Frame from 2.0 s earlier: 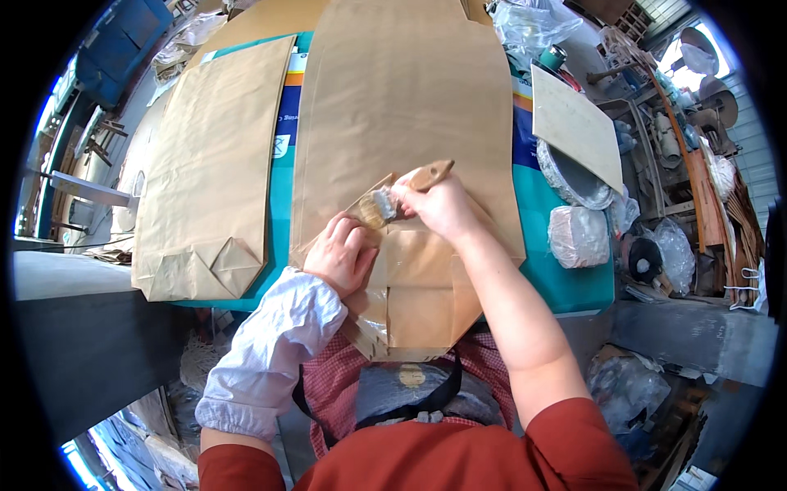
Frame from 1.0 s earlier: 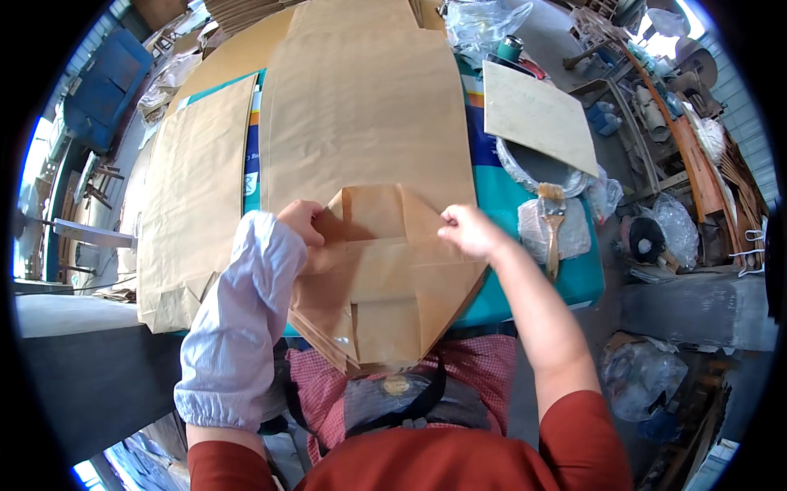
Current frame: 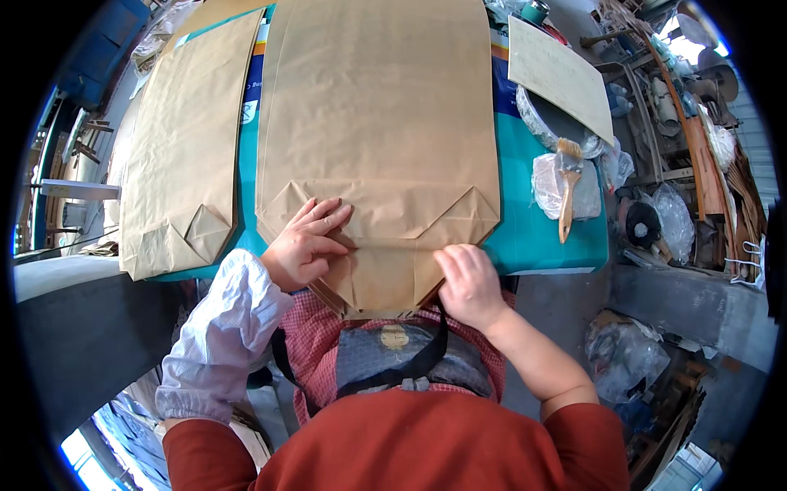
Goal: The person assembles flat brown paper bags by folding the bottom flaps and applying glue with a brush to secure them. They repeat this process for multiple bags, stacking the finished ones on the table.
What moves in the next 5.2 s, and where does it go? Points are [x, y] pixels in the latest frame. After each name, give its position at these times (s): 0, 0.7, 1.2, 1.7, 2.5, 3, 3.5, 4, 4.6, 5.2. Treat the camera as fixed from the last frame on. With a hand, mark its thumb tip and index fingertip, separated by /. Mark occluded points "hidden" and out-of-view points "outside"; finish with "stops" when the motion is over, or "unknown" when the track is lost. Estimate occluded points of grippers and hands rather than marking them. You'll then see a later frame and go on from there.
brown paper bag: [379, 123] [376, 120] [377, 107] [374, 98] [191, 137] stops
brown paper bag: hidden hidden hidden hidden [360, 90] [360, 90] [371, 111] [375, 113] [377, 102] [375, 112]
left hand: [314, 267]/[344, 244] [335, 211]/[323, 211] [353, 223]/[348, 198] [369, 245]/[360, 183] [171, 247]/[169, 233] [290, 216]/[295, 178] [308, 195]/[304, 185] [366, 256]/[350, 196] [352, 182]/[331, 154] [341, 161]/[342, 145]
right hand: [452, 274]/[445, 254] [434, 215]/[447, 220] [410, 224]/[423, 200] [424, 235]/[454, 182] [423, 208]/[418, 195] [457, 179]/[461, 156] [441, 187]/[447, 172] [389, 255]/[398, 189] [448, 180]/[446, 165] [343, 223]/[349, 219]

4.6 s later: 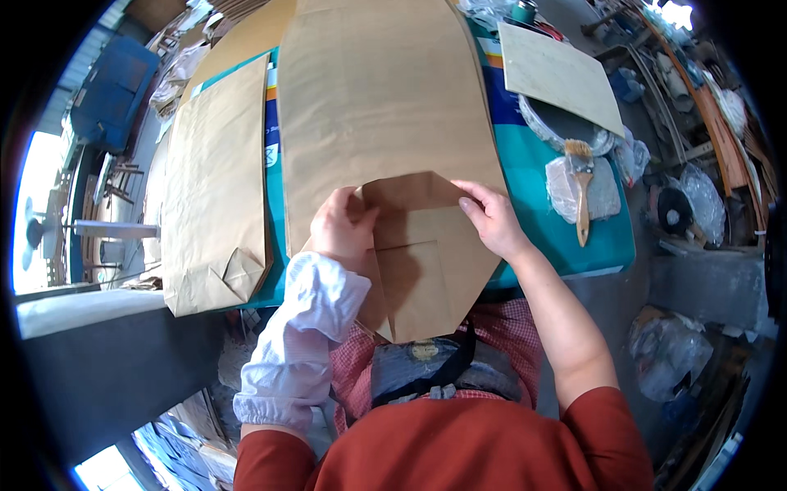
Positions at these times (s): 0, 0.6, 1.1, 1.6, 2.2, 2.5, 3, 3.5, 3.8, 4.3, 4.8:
wooden-handled glue brush: [583, 187] [583, 187] [583, 187] [583, 187] [583, 187] [583, 187] [580, 189] [602, 125] [607, 138] [402, 240] [465, 225]
brown paper bag: [384, 135] [384, 144] [381, 147] [381, 155] [375, 138] [377, 137] [393, 121] [392, 115] [397, 112] [363, 143] [363, 147]
left hand: [373, 212]/[350, 189] [362, 192]/[362, 177] [372, 178]/[369, 171] [368, 248]/[370, 232] [349, 281]/[367, 249] [360, 268]/[358, 249] [375, 286]/[359, 251] [364, 303]/[349, 264] [376, 302]/[350, 230] [375, 303]/[345, 205] [384, 295]/[359, 214]
right hand: [461, 200]/[458, 186] [366, 252]/[371, 248] [439, 277]/[433, 259] [470, 243]/[456, 219] [479, 284]/[465, 268] [454, 236]/[461, 231] [594, 214]/[575, 199] [594, 117]/[594, 121] [604, 139]/[601, 135] [393, 235]/[392, 235] [465, 224]/[466, 219]

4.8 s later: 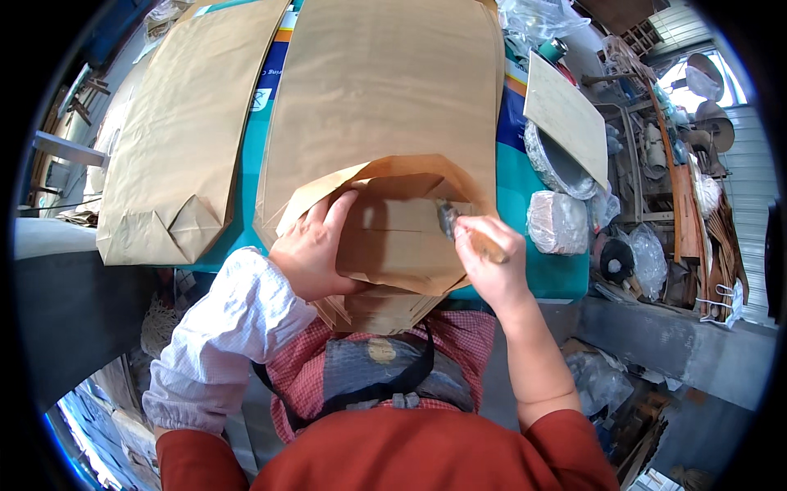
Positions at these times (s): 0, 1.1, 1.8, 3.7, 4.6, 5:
wooden-handled glue brush: [467, 232] [446, 240] [488, 229] [420, 336] [435, 346] [458, 159]
left hand: [356, 283]/[350, 190] [338, 229]/[330, 225] [345, 214]/[343, 214] [352, 220]/[354, 175] [338, 197]/[349, 180] [334, 213]/[351, 190]
right hand: [463, 230]/[466, 225] [440, 235]/[439, 238] [501, 230]/[494, 217] [417, 344]/[412, 330] [429, 356]/[426, 349] [451, 155]/[449, 155]

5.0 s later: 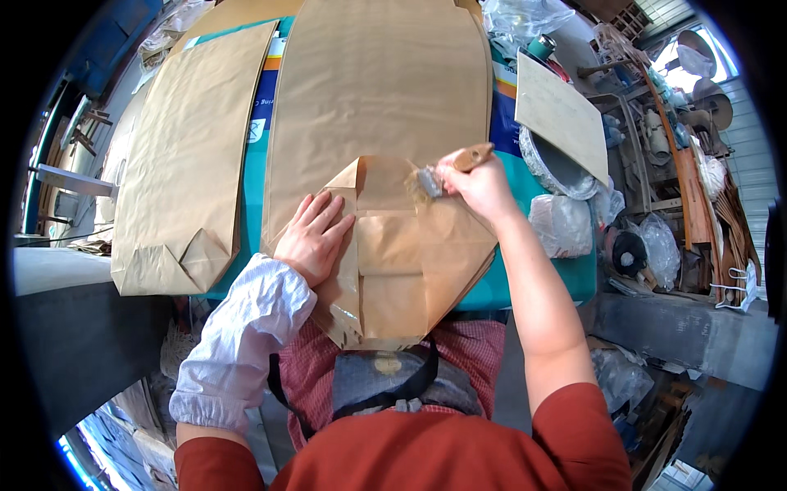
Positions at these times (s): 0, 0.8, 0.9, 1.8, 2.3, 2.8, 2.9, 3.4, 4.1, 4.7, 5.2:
wooden-handled glue brush: [446, 173] [481, 218] [551, 220] [567, 228] stops
brown paper bag: [379, 141] [379, 141] [379, 141] [381, 147] [381, 157] [381, 151] [380, 151] [380, 147] [389, 101] [177, 162] [188, 154]
left hand: [334, 238]/[348, 214] [337, 237]/[338, 224] [332, 237]/[334, 225] [313, 245]/[318, 224] [318, 304]/[345, 278] [327, 256]/[318, 258] [330, 252]/[320, 253] [350, 230]/[326, 222] [403, 243]/[398, 226] [168, 270]/[165, 246] [268, 251]/[279, 215]
right hand: [440, 169]/[439, 170] [482, 218]/[483, 199] [540, 218]/[543, 198] [457, 249]/[447, 234] [467, 298]/[455, 284] [438, 258]/[450, 260] [433, 251]/[445, 255] [420, 233]/[441, 237] [443, 246]/[458, 204] [420, 234]/[417, 221] [454, 224]/[461, 199]

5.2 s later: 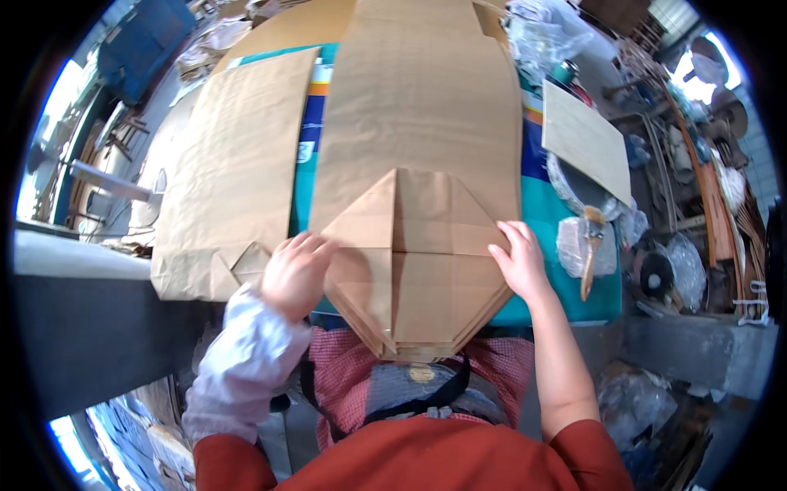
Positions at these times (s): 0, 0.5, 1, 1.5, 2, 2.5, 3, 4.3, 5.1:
wooden-handled glue brush: [592, 249] [592, 249] [592, 249] [592, 249] [592, 249] [592, 249] [592, 249] [592, 249] [614, 205]
brown paper bag: [418, 157] [426, 175] [428, 175] [430, 175] [436, 174] [423, 184] [424, 183] [422, 172] [441, 151]
left hand: [315, 263]/[328, 230] [358, 246]/[359, 238] [399, 301]/[405, 255] [374, 262]/[367, 218] [367, 246]/[379, 233] [403, 220]/[396, 209] [423, 231]/[428, 217] [362, 289]/[373, 267] [371, 308]/[363, 269]
right hand: [488, 247]/[495, 223] [477, 256]/[484, 238] [437, 299]/[436, 251] [481, 252]/[479, 236] [406, 262]/[411, 253] [432, 230]/[431, 218] [446, 294]/[448, 289] [468, 286]/[474, 281] [605, 205]/[608, 204]

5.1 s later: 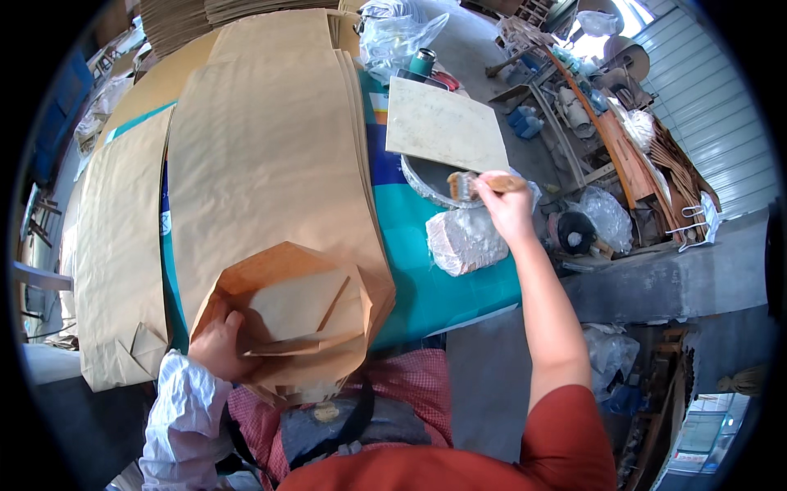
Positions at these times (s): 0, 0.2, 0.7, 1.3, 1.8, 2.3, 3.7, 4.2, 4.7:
wooden-handled glue brush: [484, 185] [483, 180] [496, 176] [280, 332] [372, 314] [309, 308] [321, 250] [308, 258] [307, 347]
brown paper bag: [273, 190] [275, 186] [267, 190] [251, 224] [251, 224] [252, 226] [269, 223] [269, 230] [270, 220]
left hand: [257, 361]/[239, 324] [255, 367]/[239, 330] [270, 376]/[232, 286] [275, 371]/[241, 285] [265, 367]/[243, 320] [260, 357]/[246, 341] [268, 321]/[268, 318] [265, 331]/[245, 291] [267, 329]/[252, 283]
right hand: [477, 188]/[480, 185] [478, 172]/[479, 173] [510, 170]/[504, 168] [273, 326]/[278, 328] [363, 306]/[365, 308] [317, 308]/[309, 298] [362, 248]/[331, 241] [342, 255]/[314, 250] [326, 327]/[314, 325]

